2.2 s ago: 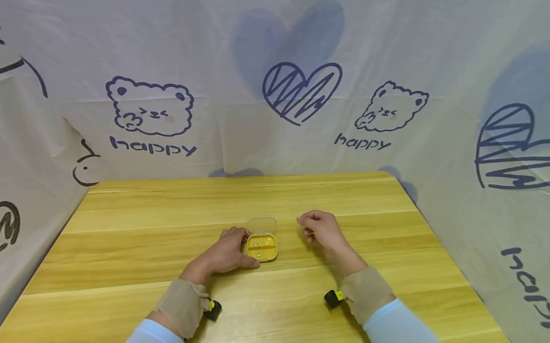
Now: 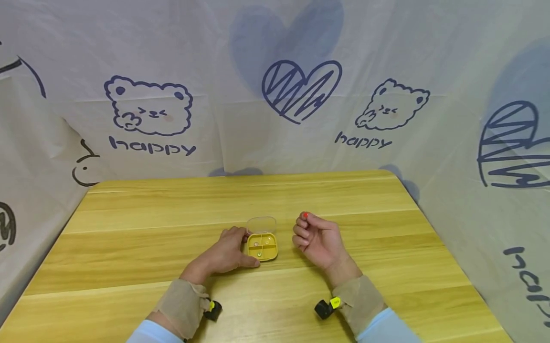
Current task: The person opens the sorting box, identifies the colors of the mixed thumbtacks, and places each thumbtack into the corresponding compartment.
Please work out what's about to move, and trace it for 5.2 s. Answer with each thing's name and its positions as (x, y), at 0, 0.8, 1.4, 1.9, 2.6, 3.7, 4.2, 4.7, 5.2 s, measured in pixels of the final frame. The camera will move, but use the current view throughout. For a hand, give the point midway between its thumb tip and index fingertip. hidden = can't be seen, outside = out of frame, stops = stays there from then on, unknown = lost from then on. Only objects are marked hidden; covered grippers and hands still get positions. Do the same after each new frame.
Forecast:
red thumbtack: (305, 216) (286, 234) (273, 246) (271, 248) (270, 250) (270, 252) (270, 252) (270, 252) hidden
right hand: (304, 215) (275, 240) (273, 246) (271, 246) (270, 246) (275, 213) (270, 224) (268, 232) (266, 238)

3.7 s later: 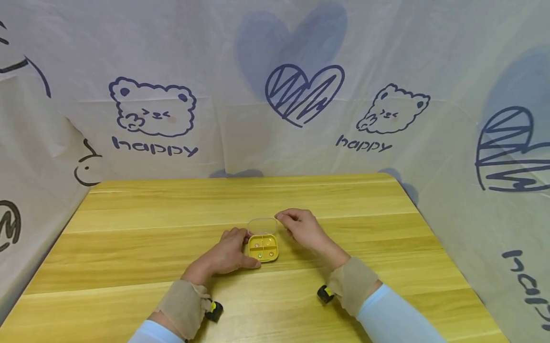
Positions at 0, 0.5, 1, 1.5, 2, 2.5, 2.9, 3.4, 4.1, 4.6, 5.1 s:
right hand: (276, 214) (271, 225) (270, 234) (268, 239) stops

